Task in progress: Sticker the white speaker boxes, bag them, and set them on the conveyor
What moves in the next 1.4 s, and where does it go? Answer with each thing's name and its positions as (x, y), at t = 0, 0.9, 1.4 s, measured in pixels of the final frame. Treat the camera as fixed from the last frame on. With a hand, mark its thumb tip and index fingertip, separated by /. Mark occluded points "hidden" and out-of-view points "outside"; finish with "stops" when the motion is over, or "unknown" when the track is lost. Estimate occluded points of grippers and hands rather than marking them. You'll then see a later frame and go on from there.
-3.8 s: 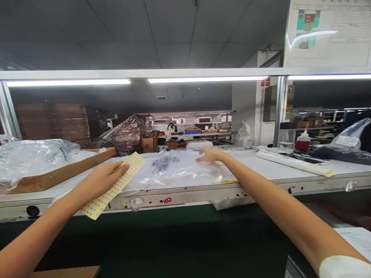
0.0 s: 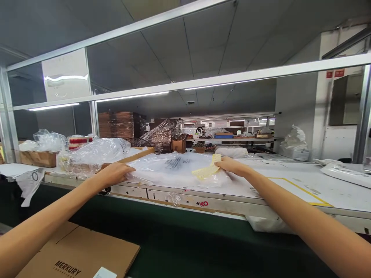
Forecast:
left hand: (123, 174)/(134, 171) (133, 160)/(133, 156) unknown
right hand: (216, 164)/(214, 167) (222, 164)/(222, 170) (221, 165)/(222, 172)

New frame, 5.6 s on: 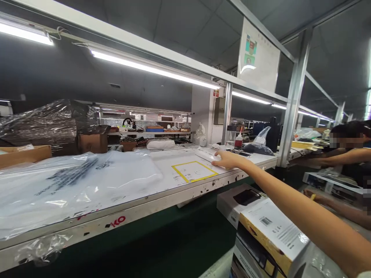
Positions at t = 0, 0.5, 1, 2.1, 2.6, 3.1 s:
yellow sticker sheet: hidden hidden (175, 277) hidden hidden outside
white and yellow sticker packet: (210, 158) (183, 163) stops
right hand: (213, 163)/(215, 155) (178, 162)/(184, 159) (197, 169)/(190, 154) outside/(209, 234) unknown

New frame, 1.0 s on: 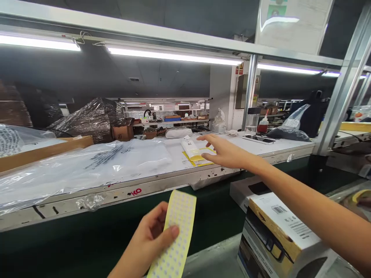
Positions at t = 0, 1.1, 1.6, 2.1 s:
yellow sticker sheet: (176, 236) hidden hidden outside
right hand: (203, 154)/(197, 140) (210, 245)/(208, 210) unknown

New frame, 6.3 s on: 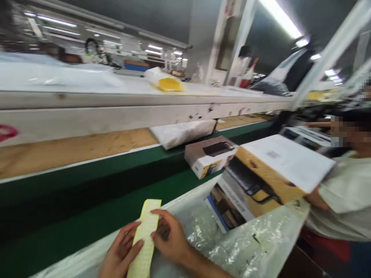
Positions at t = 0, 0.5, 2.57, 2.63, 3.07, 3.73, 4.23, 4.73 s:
yellow sticker sheet: (145, 238) (141, 245) (170, 225) (188, 225) (213, 69) (188, 94) (199, 93) (214, 61)
white and yellow sticker packet: (163, 80) (163, 80) (163, 80) (163, 80) (165, 75) (166, 42) (164, 59) (144, 31)
right hand: (151, 240)/(150, 214) (147, 239)/(148, 219) (175, 237)/(159, 233) (192, 226)/(176, 220) (207, 75)/(202, 72) (177, 77)/(175, 66) (199, 79)/(185, 93) (245, 23)/(214, 50)

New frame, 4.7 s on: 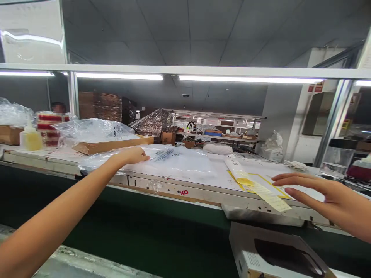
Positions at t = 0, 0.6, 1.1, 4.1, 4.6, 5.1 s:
single clear plastic bag: hidden (158, 164) (171, 168) hidden hidden hidden
left hand: (150, 156)/(145, 156) (161, 146)/(160, 155) (149, 155)/(150, 156) unknown
right hand: (285, 191)/(273, 185) (174, 203)/(173, 167) (209, 161)/(206, 166) outside outside unknown

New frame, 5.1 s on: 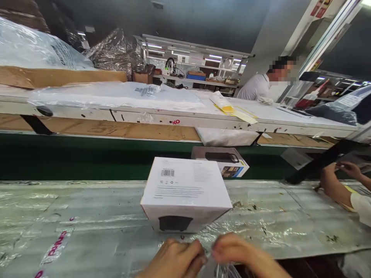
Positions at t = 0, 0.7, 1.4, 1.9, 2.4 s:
single clear plastic bag: (214, 269) outside outside outside outside
left hand: (201, 260)/(199, 261) outside outside outside outside/(138, 264)
right hand: (235, 272)/(219, 251) outside (247, 216)/(246, 220) (253, 210)/(248, 213) (246, 203)/(241, 215)

